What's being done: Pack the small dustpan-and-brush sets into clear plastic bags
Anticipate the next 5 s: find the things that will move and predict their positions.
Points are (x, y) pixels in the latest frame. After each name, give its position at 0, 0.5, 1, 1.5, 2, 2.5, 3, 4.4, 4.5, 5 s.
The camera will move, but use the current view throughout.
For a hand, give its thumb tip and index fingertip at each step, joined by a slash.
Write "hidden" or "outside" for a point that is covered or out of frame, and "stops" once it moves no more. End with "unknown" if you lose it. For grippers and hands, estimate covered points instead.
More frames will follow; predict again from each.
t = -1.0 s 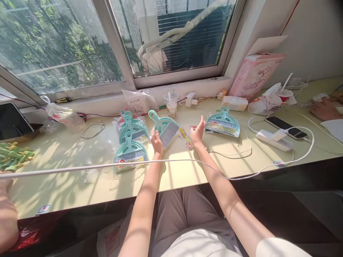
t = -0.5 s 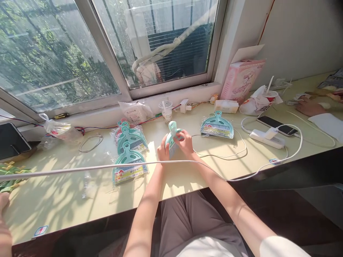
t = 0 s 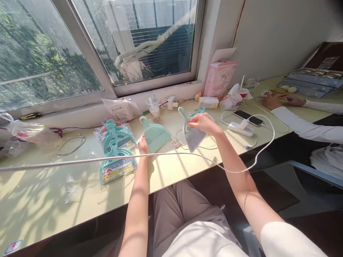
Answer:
teal dustpan: (156, 136) (163, 144) (158, 142) (160, 143) (163, 140) (163, 142) (164, 142) (161, 135) stops
small teal brush: (191, 133) (204, 136) (205, 129) (160, 142) (163, 139) (163, 141) (164, 141) (161, 134) stops
yellow printed label card: (176, 143) (176, 143) (176, 143) hidden hidden hidden hidden (167, 137) stops
left hand: (141, 135)/(147, 139) (148, 138)/(152, 139) (145, 139)/(147, 137) (152, 136)/(154, 137) (155, 135)/(156, 135) (158, 135)/(158, 137) (156, 135)/(154, 137) (160, 139)/(153, 133) (161, 139)/(154, 133) (162, 142)/(153, 134)
right hand: (184, 124)/(190, 127) (206, 127)/(208, 127) (206, 120)/(209, 123) (162, 131)/(164, 134) (168, 126)/(169, 130) (164, 131)/(165, 132) (165, 129)/(165, 134) (168, 128)/(172, 131) (167, 129)/(172, 131) (170, 130)/(177, 124)

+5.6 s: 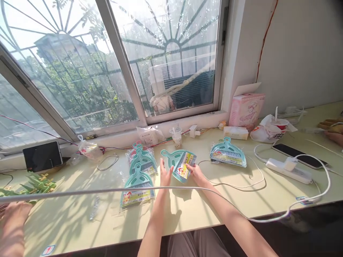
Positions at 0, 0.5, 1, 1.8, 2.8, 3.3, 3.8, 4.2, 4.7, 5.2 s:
teal dustpan: (180, 163) (181, 163) (186, 159) (183, 171) (184, 165) (186, 164) (183, 163) (183, 162) (185, 160) (185, 158)
small teal brush: (180, 163) (182, 162) (187, 158) (183, 171) (184, 164) (186, 163) (183, 162) (183, 161) (185, 159) (184, 157)
yellow printed label card: (185, 166) (187, 165) (193, 163) (188, 171) (188, 166) stops
clear plastic bag: (96, 208) (96, 208) (152, 170) (157, 169) (166, 156) (157, 158) (172, 153) (182, 159) (185, 160) (185, 160)
left hand: (171, 166)/(164, 158) (119, 187)/(122, 185) (153, 166)/(152, 162) (162, 168)/(164, 167) (171, 167)/(174, 163) (160, 165)/(162, 161) (172, 166)/(167, 159) (182, 167)/(183, 163) (188, 170)/(182, 165) (186, 168)/(180, 165)
right hand: (183, 164)/(186, 163) (185, 164)/(189, 163) (189, 161)/(192, 160) (186, 170)/(189, 167) (184, 165)/(188, 163) (187, 164)/(191, 163) (186, 164)/(189, 163) (187, 162)/(191, 162) (189, 162)/(191, 162) (195, 159)/(194, 161)

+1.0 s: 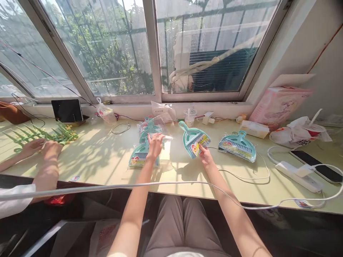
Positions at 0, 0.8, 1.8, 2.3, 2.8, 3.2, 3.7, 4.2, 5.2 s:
teal dustpan: (194, 141) (188, 150) (191, 145) (192, 144) (191, 143) (191, 142) (193, 140) stops
small teal brush: (195, 140) (188, 150) (191, 145) (193, 144) (191, 142) (191, 141) (193, 140) stops
yellow printed label card: (200, 146) (194, 151) (194, 147) (197, 146) (195, 147) (196, 147) stops
clear plastic bag: (160, 141) (164, 144) (175, 133) (166, 133) (182, 132) (190, 139) (193, 141) stops
left hand: (162, 138)/(162, 135) (169, 143)/(170, 143) (178, 144)/(181, 141) (168, 140)/(170, 137) (179, 143)/(175, 136) (190, 146)/(190, 143) (194, 150)/(188, 145) (193, 148)/(187, 144) (192, 146)/(190, 144)
right hand: (197, 142)/(199, 143) (191, 149)/(195, 148) (191, 145)/(195, 145) (194, 145)/(198, 145) (193, 144)/(196, 145) (195, 143)/(198, 144) (197, 144)/(198, 144) (202, 142)/(201, 144) (196, 143)/(200, 143)

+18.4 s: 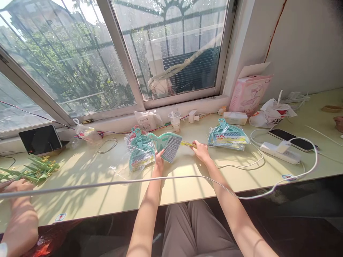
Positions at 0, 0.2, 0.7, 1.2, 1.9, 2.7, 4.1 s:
teal dustpan: (168, 146) (168, 145) (173, 144) (176, 147) (177, 147) (172, 155) (179, 147)
small teal brush: (169, 146) (169, 145) (173, 144) (176, 146) (177, 147) (172, 154) (179, 147)
yellow printed label card: (188, 144) (196, 137) (187, 143) (177, 150) (174, 151) (177, 165) (191, 156)
clear plastic bag: (119, 173) (119, 173) (119, 173) (119, 173) (119, 173) (120, 170) (156, 142)
left hand: (164, 148)/(161, 149) (165, 149)/(161, 148) (170, 149)/(168, 147) (176, 150)/(172, 146) (178, 153)/(171, 145) (132, 167)/(135, 165) (161, 150)/(167, 146)
right hand: (191, 147)/(191, 146) (195, 138)/(192, 139) (184, 143)/(186, 144) (181, 146)/(187, 152) (181, 147)/(183, 145) (178, 153)/(178, 152) (182, 148)/(184, 148)

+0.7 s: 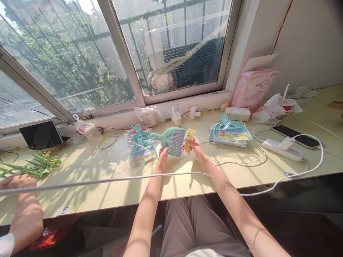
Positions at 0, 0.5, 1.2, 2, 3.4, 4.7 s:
teal dustpan: (173, 141) (177, 143) (177, 144) (172, 151) (180, 144) (188, 133)
small teal brush: (174, 141) (177, 143) (178, 143) (173, 150) (180, 143) (188, 133)
yellow printed label card: (188, 141) (177, 148) (174, 149) (177, 164) (193, 154) (204, 141)
clear plastic bag: (120, 168) (120, 168) (120, 168) (120, 166) (156, 138) (185, 132)
left hand: (171, 145)/(168, 143) (176, 147)/(173, 142) (178, 150)/(171, 141) (132, 163)/(135, 161) (161, 146)/(167, 143) (186, 140)/(179, 136)
right hand: (185, 139)/(187, 140) (181, 143)/(187, 149) (181, 144)/(184, 141) (178, 150)/(179, 148) (182, 144)/(185, 144) (192, 139)/(194, 140)

